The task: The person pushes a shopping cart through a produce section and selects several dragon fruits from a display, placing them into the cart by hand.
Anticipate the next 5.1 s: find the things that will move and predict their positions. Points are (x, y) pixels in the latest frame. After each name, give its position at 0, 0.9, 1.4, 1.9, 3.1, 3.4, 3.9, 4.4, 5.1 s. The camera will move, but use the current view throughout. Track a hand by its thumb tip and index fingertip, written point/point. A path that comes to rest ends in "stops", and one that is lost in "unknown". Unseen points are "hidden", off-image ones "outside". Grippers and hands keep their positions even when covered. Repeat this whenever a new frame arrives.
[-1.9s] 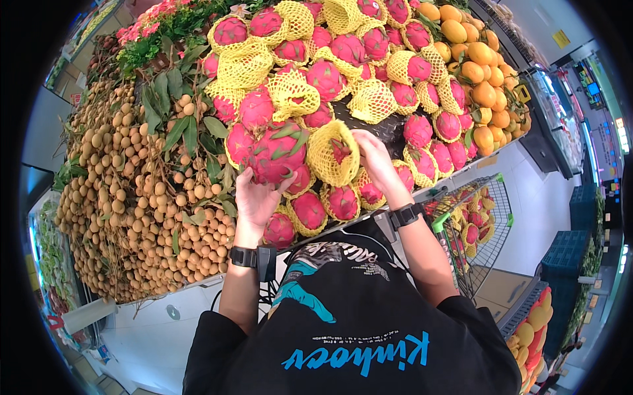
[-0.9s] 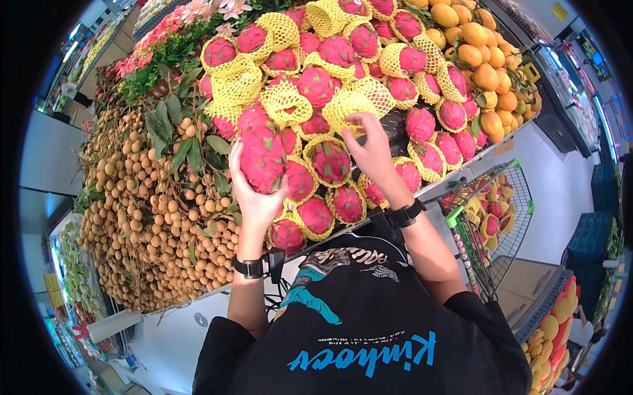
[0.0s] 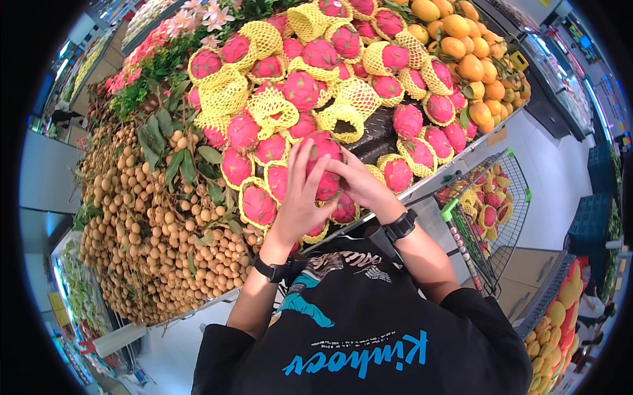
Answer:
pink dragon fruit: (321, 166) (412, 159) (383, 160) (373, 163) (291, 192) (312, 164) (307, 170) (299, 177) (310, 172)
yellow foam net sleeve: (340, 121) (336, 131) (301, 161) (298, 169) (304, 196) (306, 203) (297, 194) (289, 197) (292, 191)
left hand: (334, 196)/(323, 153) (310, 136)/(316, 112) (267, 166)/(269, 153) (282, 160)/(279, 143) (272, 169)/(287, 162) (291, 182)/(285, 162) (288, 190)/(288, 171) (286, 196)/(283, 170) (288, 200)/(288, 165)
right hand: (325, 161)/(319, 142) (431, 155)/(408, 145) (401, 152)/(381, 144) (393, 160)/(371, 150) (290, 225)/(294, 159) (302, 179)/(318, 139) (301, 193)/(311, 144) (303, 196)/(299, 153) (310, 192)/(310, 148)

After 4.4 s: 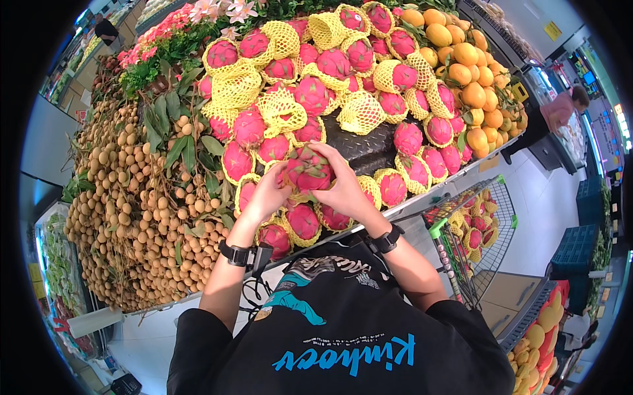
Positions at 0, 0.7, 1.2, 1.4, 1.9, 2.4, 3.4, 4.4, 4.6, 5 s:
pink dragon fruit: (309, 170) (319, 166) (311, 174) (309, 175) (305, 181) (300, 189) (289, 180) (287, 190) stops
yellow foam net sleeve: (294, 190) (300, 182) (290, 168) (286, 164) (287, 175) (280, 186) (270, 183) (271, 185) (271, 183) (273, 176)
left hand: (289, 189)/(289, 163) (293, 192)/(297, 158) (286, 181)/(293, 146) (280, 175)/(291, 143) (282, 183)/(294, 152) (277, 177)/(275, 165) (261, 171)/(260, 154) (273, 167)/(279, 161) (275, 164)/(281, 164) (269, 159)/(271, 165)
right hand: (309, 189)/(312, 146) (316, 187)/(322, 144) (314, 195)/(306, 150) (312, 197)/(306, 150) (309, 203)/(302, 159) (304, 212)/(294, 168) (294, 202)/(287, 159) (292, 210)/(281, 169) (294, 209)/(280, 169) (300, 211)/(282, 174)

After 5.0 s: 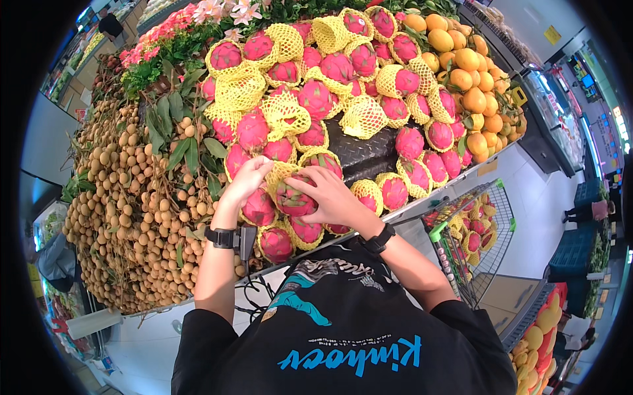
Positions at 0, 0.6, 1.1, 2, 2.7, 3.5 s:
pink dragon fruit: (296, 195) (301, 200) (305, 204) (306, 205) (301, 210) (310, 196)
yellow foam net sleeve: (277, 181) (279, 190) (276, 199) (274, 201) (274, 193) (281, 195)
left hand: (274, 163)/(275, 169) (268, 180)/(279, 177) (264, 192)/(277, 181) (271, 195)/(281, 177) (257, 187)/(266, 160) (271, 198)/(274, 174)
right hand: (305, 216)/(287, 179) (308, 223)/(293, 180) (312, 227)/(298, 184) (313, 229)/(300, 182) (313, 230)/(289, 192) (314, 217)/(309, 170)

